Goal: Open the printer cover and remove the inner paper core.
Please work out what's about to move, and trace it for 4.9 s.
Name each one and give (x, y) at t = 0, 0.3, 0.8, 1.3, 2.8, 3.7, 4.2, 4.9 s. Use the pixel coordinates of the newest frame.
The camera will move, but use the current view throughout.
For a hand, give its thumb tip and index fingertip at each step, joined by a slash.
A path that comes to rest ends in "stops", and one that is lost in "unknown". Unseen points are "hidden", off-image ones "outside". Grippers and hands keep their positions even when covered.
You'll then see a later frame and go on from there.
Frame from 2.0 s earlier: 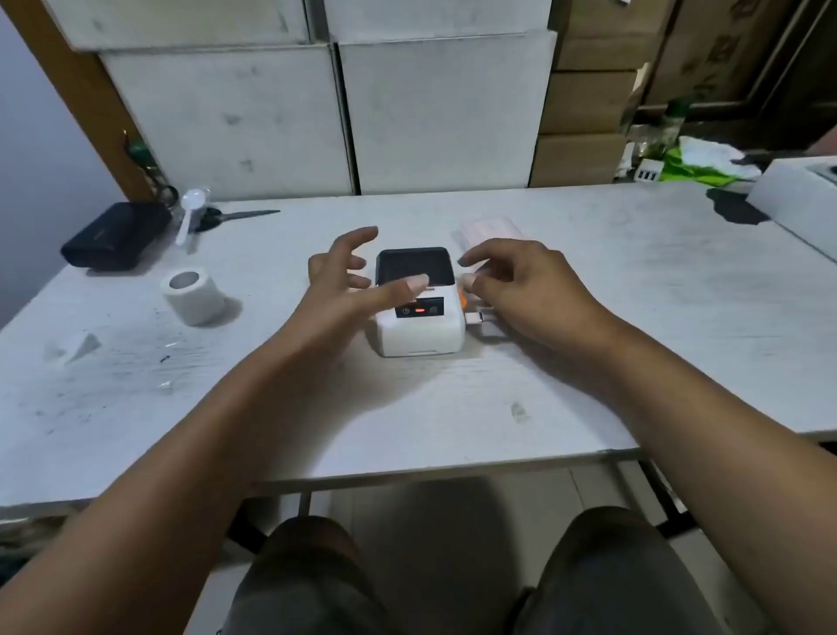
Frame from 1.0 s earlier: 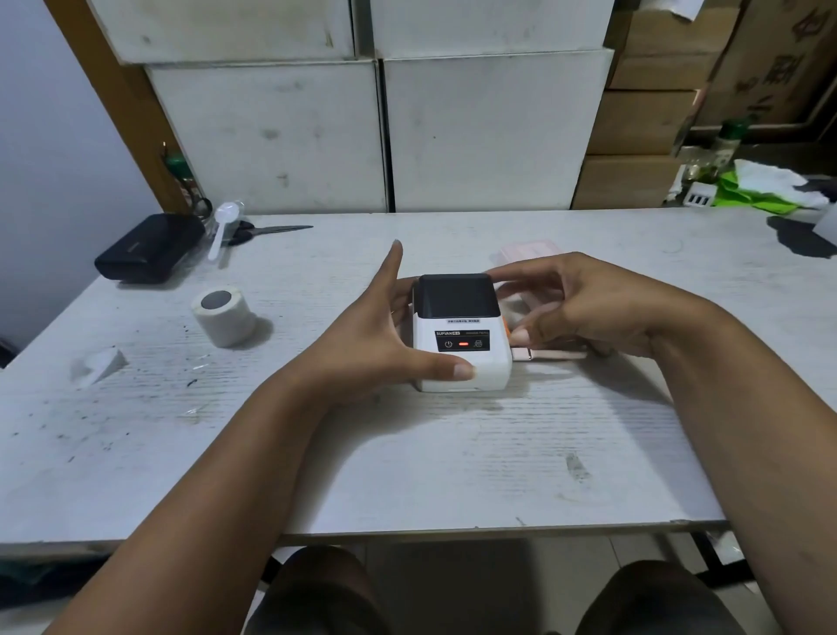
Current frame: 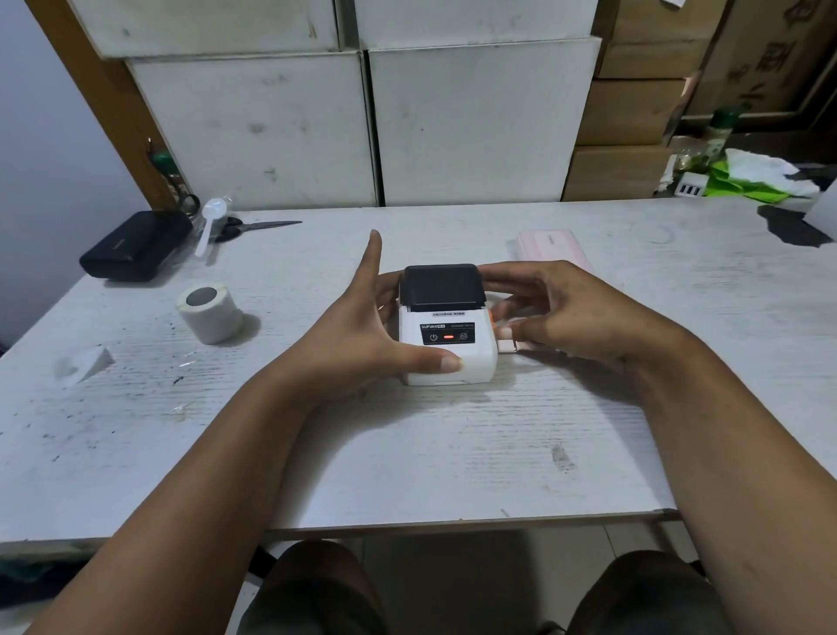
left hand: (448, 366)/(373, 231) (443, 337)/(383, 236) (428, 287)/(397, 244) (414, 261)/(411, 258) (422, 275)/(405, 250) (446, 287)/(442, 306) (446, 305)/(426, 314) (442, 271)/(435, 293)
right hand: (504, 333)/(468, 276) (500, 323)/(476, 261) (478, 275)/(466, 242) (474, 228)/(460, 261) (467, 299)/(445, 256) (477, 289)/(450, 261) stops

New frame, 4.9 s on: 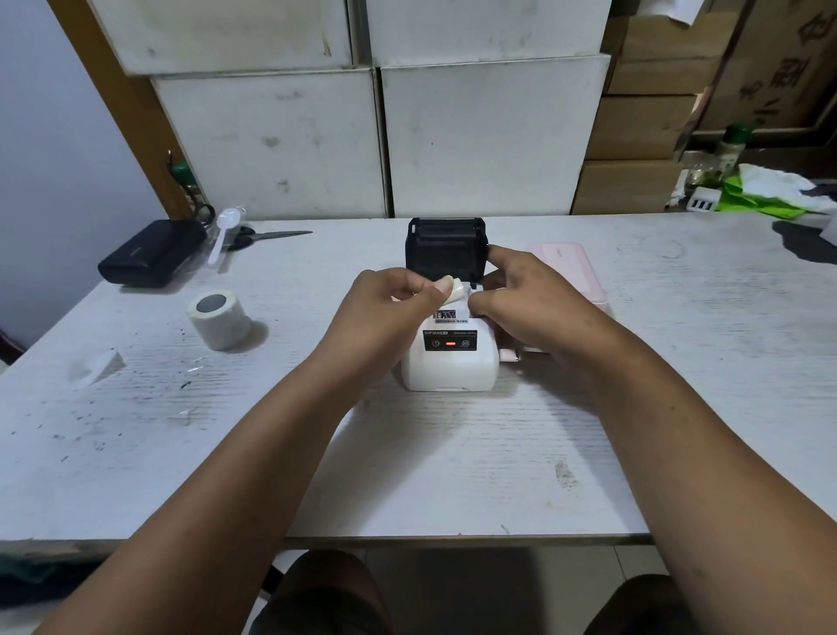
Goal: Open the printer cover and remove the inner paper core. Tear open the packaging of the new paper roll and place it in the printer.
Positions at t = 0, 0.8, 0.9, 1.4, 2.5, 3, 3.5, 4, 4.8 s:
small white paper core: (454, 289) (321, 307) (318, 306) (297, 312) (301, 314) (301, 314) (301, 314) (301, 314) hidden
white label paper roll: (220, 319) (220, 319) (220, 319) (220, 319) (223, 262) (402, 200) (440, 205) (429, 199) (426, 215)
left hand: (446, 282)/(439, 304) (331, 312)/(326, 310) (323, 308)/(322, 310) (307, 319)/(289, 292) (242, 279)/(214, 266) (419, 221)/(395, 204) (453, 227)/(400, 203) (443, 236)/(404, 200) (396, 230)/(381, 207)
right hand: (480, 304)/(451, 273) (441, 272)/(488, 205) (444, 249)/(512, 179) (292, 255)/(306, 184) (322, 279)/(274, 256) (454, 167)/(415, 172) (472, 195)/(451, 209) (453, 206)/(436, 173) (452, 220)/(417, 218)

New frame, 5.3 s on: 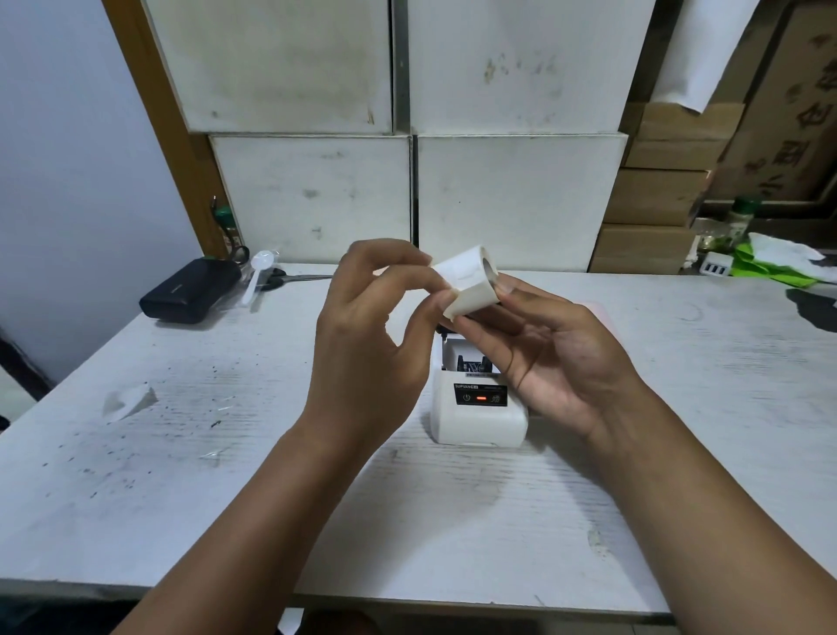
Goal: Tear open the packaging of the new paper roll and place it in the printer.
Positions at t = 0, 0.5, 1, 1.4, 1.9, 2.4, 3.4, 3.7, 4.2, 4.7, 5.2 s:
white label paper roll: (466, 281) (466, 286) (457, 290) (466, 291) (473, 305) (469, 314) (481, 328) (480, 325) (478, 332) (476, 349) (477, 352)
left hand: (427, 291)/(427, 289) (430, 281)/(437, 282) (388, 261)/(420, 254) (441, 288)/(420, 285) (448, 303)/(440, 289) (456, 318)/(459, 297) (436, 335)/(428, 309) (478, 354)/(446, 337) (462, 348)/(442, 333) (444, 354)/(438, 332) (446, 353)/(457, 345)
right hand: (489, 288)/(462, 289) (487, 292)/(461, 287) (485, 300)/(452, 295) (490, 303)/(462, 291) (495, 311)/(470, 295) (495, 313)/(503, 299) (508, 341)/(491, 320) (501, 343)/(489, 324) (490, 350)/(482, 335) (485, 346)/(481, 338) (491, 344)/(483, 327)

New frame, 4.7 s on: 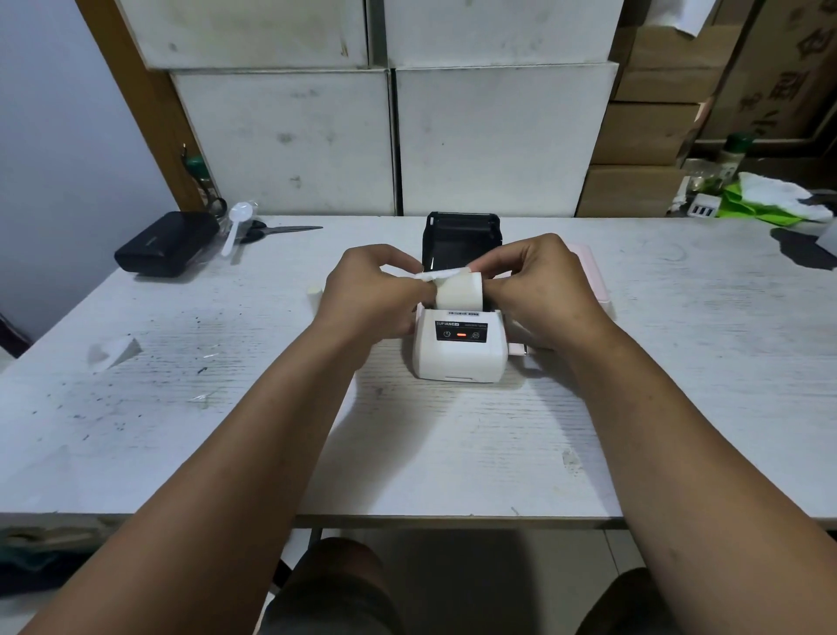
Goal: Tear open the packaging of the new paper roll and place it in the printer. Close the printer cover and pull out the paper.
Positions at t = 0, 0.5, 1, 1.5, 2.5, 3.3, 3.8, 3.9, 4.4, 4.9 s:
white label paper roll: (459, 291) (460, 294) (460, 295) (464, 292) (460, 288) (464, 301) (462, 306) (463, 307) (463, 315) (465, 337)
left hand: (427, 296)/(421, 275) (429, 295)/(439, 286) (426, 294)/(441, 285) (441, 275)/(449, 278) (434, 259)/(444, 264) (438, 333)/(448, 332) (438, 361)/(437, 367) (442, 370)/(436, 373) (457, 379)/(452, 346) (454, 342)/(448, 335)
right hand: (468, 287)/(464, 280) (474, 285)/(466, 268) (498, 285)/(481, 281) (477, 310)/(477, 287) (467, 307)/(463, 278) (465, 256)/(484, 204) (500, 240)/(483, 226) (503, 221)/(482, 229) (481, 265)/(482, 259) (474, 293)/(470, 255)

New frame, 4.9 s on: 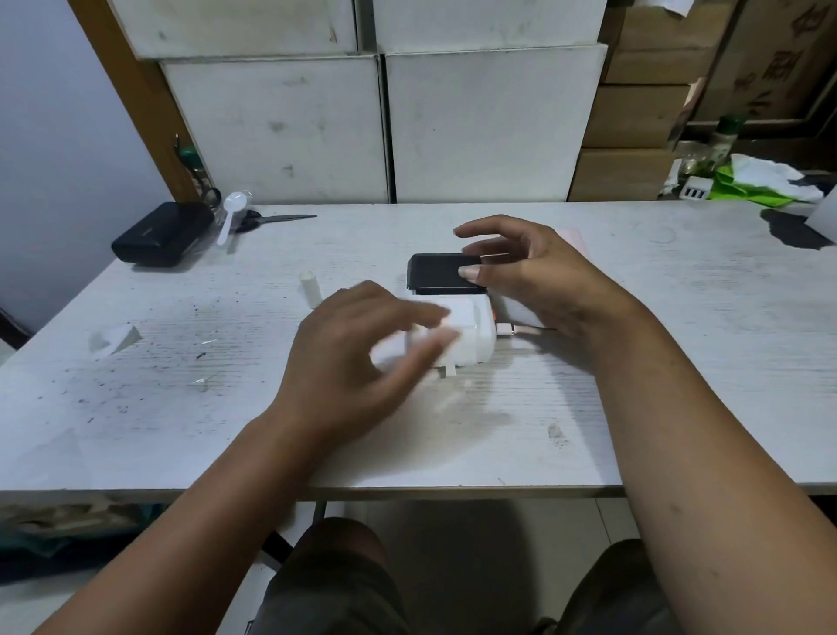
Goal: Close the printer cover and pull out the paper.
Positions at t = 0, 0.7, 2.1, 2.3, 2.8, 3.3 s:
white label paper roll: (456, 314) (456, 314) (450, 275) (451, 272) (452, 318) (452, 318)
left hand: (441, 322)/(437, 316) (421, 267)/(398, 256) (436, 280)/(435, 290) (433, 279)/(430, 291) (366, 255)/(391, 262) (356, 262)/(370, 248)
right hand: (464, 276)/(460, 239) (464, 273)/(477, 252) (479, 300)/(471, 237) (469, 313)/(465, 237) stops

